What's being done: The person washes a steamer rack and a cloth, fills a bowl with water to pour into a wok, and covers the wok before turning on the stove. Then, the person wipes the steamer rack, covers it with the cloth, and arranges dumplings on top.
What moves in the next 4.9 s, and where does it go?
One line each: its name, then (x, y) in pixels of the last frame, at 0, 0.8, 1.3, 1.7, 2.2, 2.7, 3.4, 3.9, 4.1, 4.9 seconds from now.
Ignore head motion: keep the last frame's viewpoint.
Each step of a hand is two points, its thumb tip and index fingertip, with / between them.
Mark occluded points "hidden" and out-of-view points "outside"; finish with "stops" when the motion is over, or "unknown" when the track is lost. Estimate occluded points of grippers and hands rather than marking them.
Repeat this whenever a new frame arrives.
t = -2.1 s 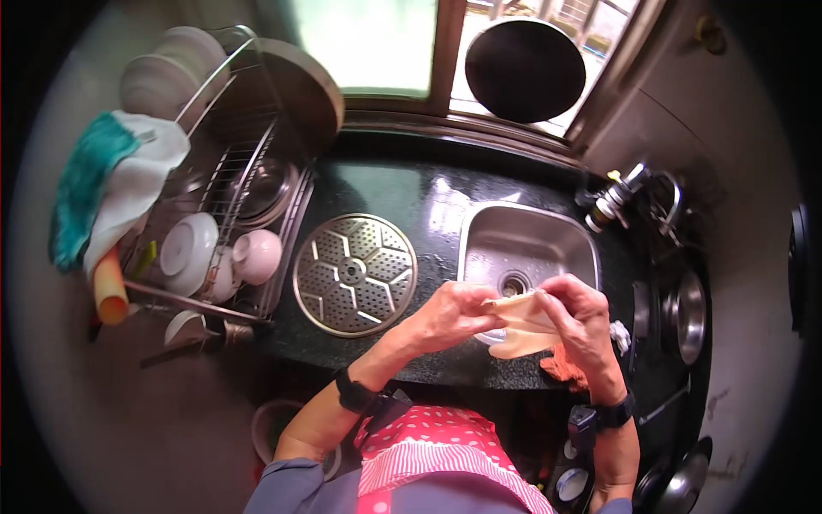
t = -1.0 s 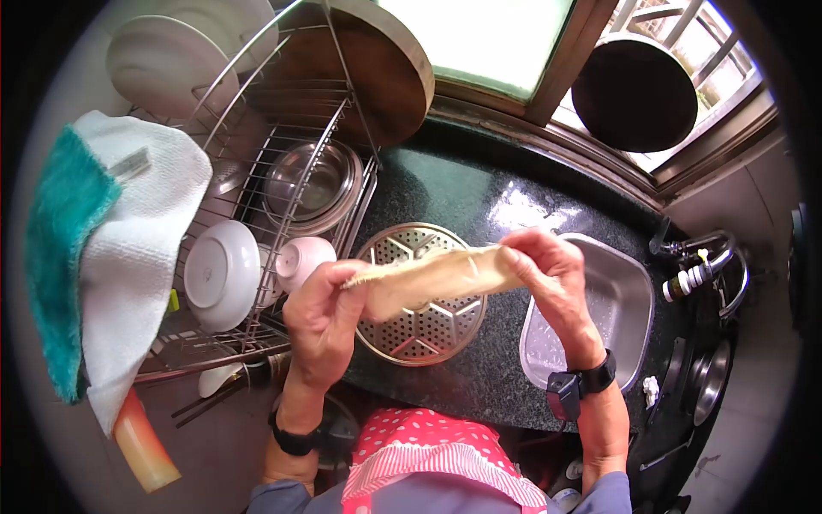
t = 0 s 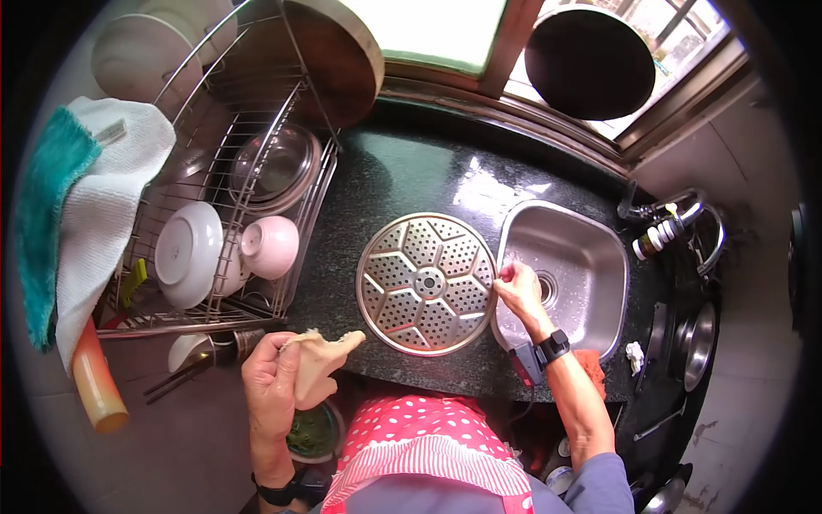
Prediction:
beige steamer cloth: (320, 364) (338, 368) (422, 392) (447, 353) (470, 279) (445, 318) (443, 322) stops
round perforated metal steamer rack: (428, 283) (458, 312) (439, 322) stops
left hand: (293, 342)/(303, 342) (271, 338)/(283, 325) (405, 354)/(410, 351) (447, 337)/(445, 330) (401, 274)/(401, 269) (408, 373)/(412, 371) (379, 325)/(374, 312) (386, 338)/(393, 323) (404, 369)/(412, 354) (398, 392)/(403, 373)
right hand: (499, 281)/(504, 278) (489, 384)/(486, 377) (468, 393)/(478, 335) (488, 345)/(481, 331) (522, 253)/(513, 246) (485, 366)/(480, 365) (505, 319)/(509, 317) (503, 302)/(504, 298) (483, 381)/(475, 370) (497, 356)/(493, 345)

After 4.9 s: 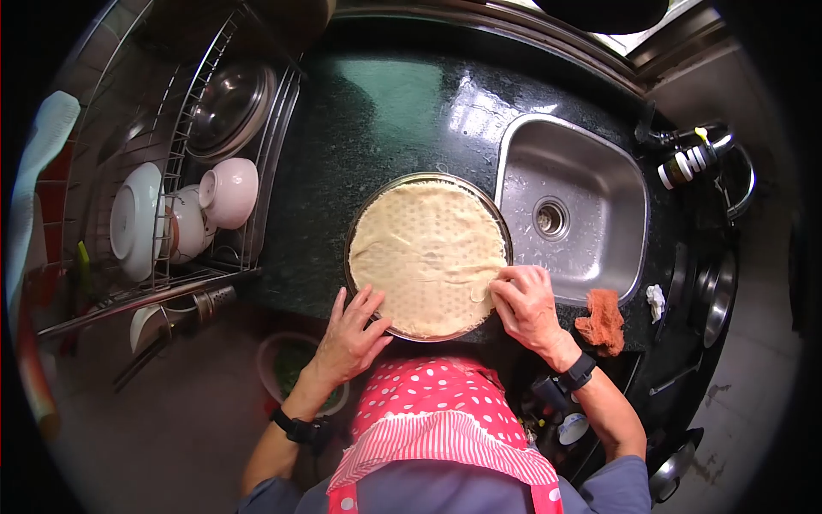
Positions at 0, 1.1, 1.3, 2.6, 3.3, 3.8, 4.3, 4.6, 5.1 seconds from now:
beige steamer cloth: (428, 257) (434, 258) (424, 261) (453, 259) (495, 236) (545, 404) (557, 483) outside outside
round perforated metal steamer rack: (428, 257) (426, 258) (420, 260) (439, 254) (471, 228) (531, 382) (552, 461) outside outside
orange rag: (601, 321) (601, 321) (601, 321) (601, 321) (650, 297) (654, 320) stops
left hand: (385, 344)/(389, 321) (389, 332)/(397, 331) (387, 334)/(396, 330) (393, 314)/(398, 288) (428, 295)/(440, 270) unknown
right hand: (500, 297)/(494, 285) (524, 248)/(523, 233) (503, 240)/(499, 238) (554, 322)/(567, 297) (649, 321)/(656, 308) unknown

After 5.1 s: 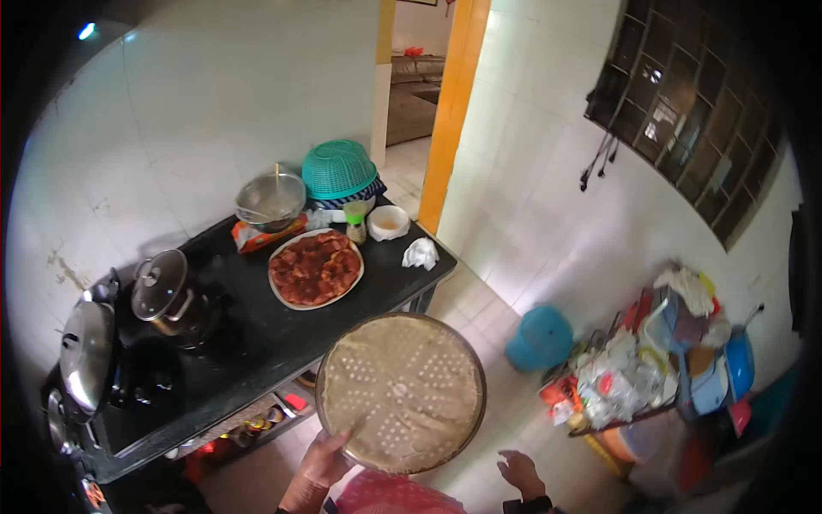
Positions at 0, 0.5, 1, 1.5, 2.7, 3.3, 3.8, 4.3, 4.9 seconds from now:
beige steamer cloth: (399, 393) (513, 238) (487, 157) (452, 162) (341, 109) (267, 122) (204, 135) (184, 139) (165, 145)
round perforated metal steamer rack: (401, 393) (513, 238) (487, 158) (452, 162) (341, 109) (267, 122) (204, 135) (184, 139) (165, 145)
crumpled white tissue: (420, 254) (420, 254) (420, 254) hidden (389, 147) (292, 127) (236, 128) (198, 144) (177, 153)
left hand: (346, 432)/(357, 413) (488, 250)/(491, 254) (475, 169)/(477, 174) (453, 181)/(449, 187) (343, 116)/(341, 120) (284, 117)/(277, 126) (220, 129)/(214, 136) (199, 129)/(195, 135) (181, 131)/(178, 138)
right hand: (497, 466)/(499, 455) (568, 351)/(567, 345) (483, 245)/(470, 240) (449, 230)/(434, 237) (387, 143)/(387, 146) (286, 121)/(286, 123) (233, 121)/(233, 124) (195, 135)/(193, 137) (177, 138)/(173, 141)

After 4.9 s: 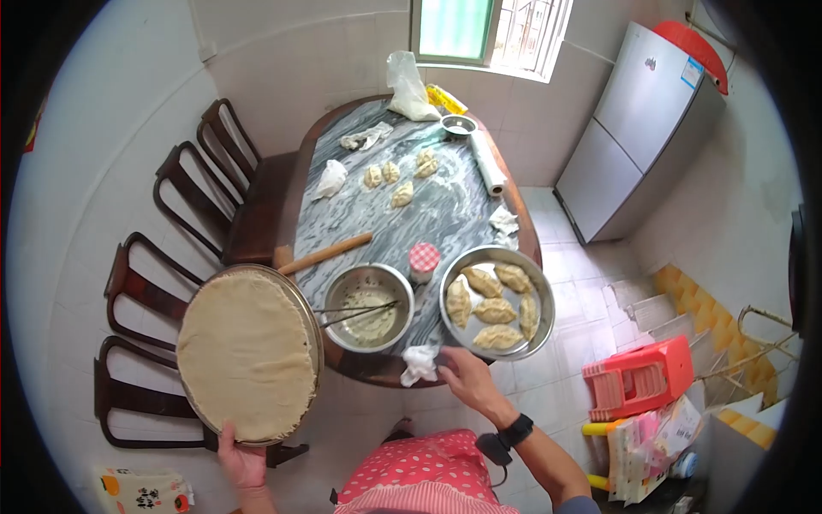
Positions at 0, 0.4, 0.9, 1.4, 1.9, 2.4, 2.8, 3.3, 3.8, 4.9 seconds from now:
beige steamer cloth: (247, 355) (359, 303) (457, 265) (497, 242) (555, 268) (537, 239) (531, 211) (538, 195) (533, 183) (494, 191)
round perforated metal steamer rack: (250, 355) (362, 303) (457, 266) (496, 243) (553, 268) (535, 239) (528, 211) (537, 196) (532, 183) (493, 192)
roll of plastic wrap: (487, 162) (487, 162) (487, 162) (487, 162) (487, 162) (498, 134) (460, 91) (445, 99) stops
left hand: (224, 423)/(228, 403) (364, 366)/(363, 347) (512, 297)/(498, 286) (564, 248)/(543, 248) (612, 255)/(597, 268) (591, 225)/(576, 236) (579, 195)/(564, 207) (578, 180)/(570, 193) (569, 170)/(562, 182) (528, 190)/(516, 198)
right hand: (443, 372)/(446, 352) (589, 318)/(587, 311) (586, 239)/(582, 234) (564, 179)/(555, 174) (488, 150)/(476, 147) (510, 134)/(495, 124) (472, 101)/(468, 100) (451, 106)/(443, 93) (449, 103)/(436, 92) (434, 156)/(416, 154)

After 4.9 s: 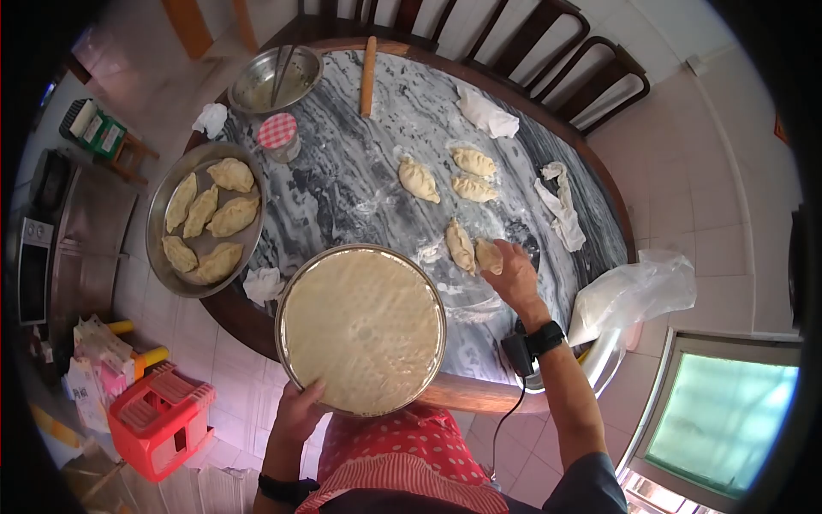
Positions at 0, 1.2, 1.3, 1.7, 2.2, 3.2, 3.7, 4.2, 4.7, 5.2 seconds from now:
beige steamer cloth: (361, 332) (386, 322) (387, 324) (375, 345) (329, 363) (335, 341) stops
round perforated metal steamer rack: (361, 330) (386, 321) (387, 322) (375, 343) (331, 360) (336, 339) stops
pleated dumpling: (488, 257) (471, 285) (454, 277) (420, 299) (378, 356) (353, 310) (357, 307) stops
left hand: (319, 382)/(326, 360) (351, 381)/(351, 356) (354, 384)/(354, 358) (349, 401)/(350, 383) (312, 413)/(313, 396) (282, 413)/(271, 396) (356, 325)/(346, 299) (353, 318)/(347, 293) (355, 315)/(345, 289) (378, 298)/(370, 273)
right hand: (486, 274)/(497, 242) (465, 292)/(460, 274) (447, 296)/(450, 274) (424, 313)/(428, 289) (384, 365)/(383, 345) (357, 324)/(357, 288) (377, 329)/(377, 301) (378, 338)/(381, 312) (379, 336)/(385, 308) (449, 253)/(471, 226)

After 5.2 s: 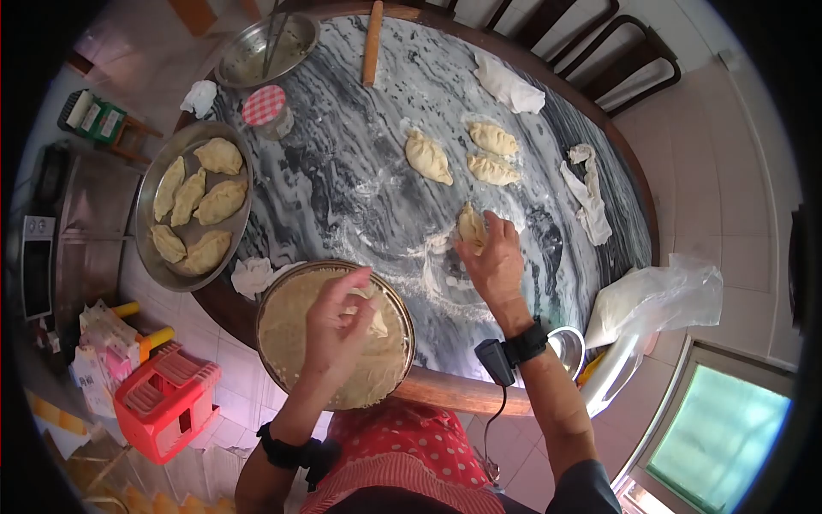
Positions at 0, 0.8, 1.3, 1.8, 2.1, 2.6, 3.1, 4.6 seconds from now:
pleated dumpling: (471, 227) (473, 267) (347, 369) (308, 332) (313, 316) stops
left hand: (374, 302)/(365, 272) (427, 283)/(426, 270) (328, 363)/(337, 343) (296, 321)/(300, 306) (302, 310)/(303, 293) (303, 307)/(300, 286) (308, 310)/(302, 284) (257, 315)/(259, 296)
right hand: (462, 244)/(488, 214) (481, 259)/(462, 252) (368, 399)/(366, 366) (322, 360)/(325, 337) (327, 345)/(334, 325) (324, 340)/(330, 321) (327, 351)/(327, 337) (401, 258)/(409, 240)

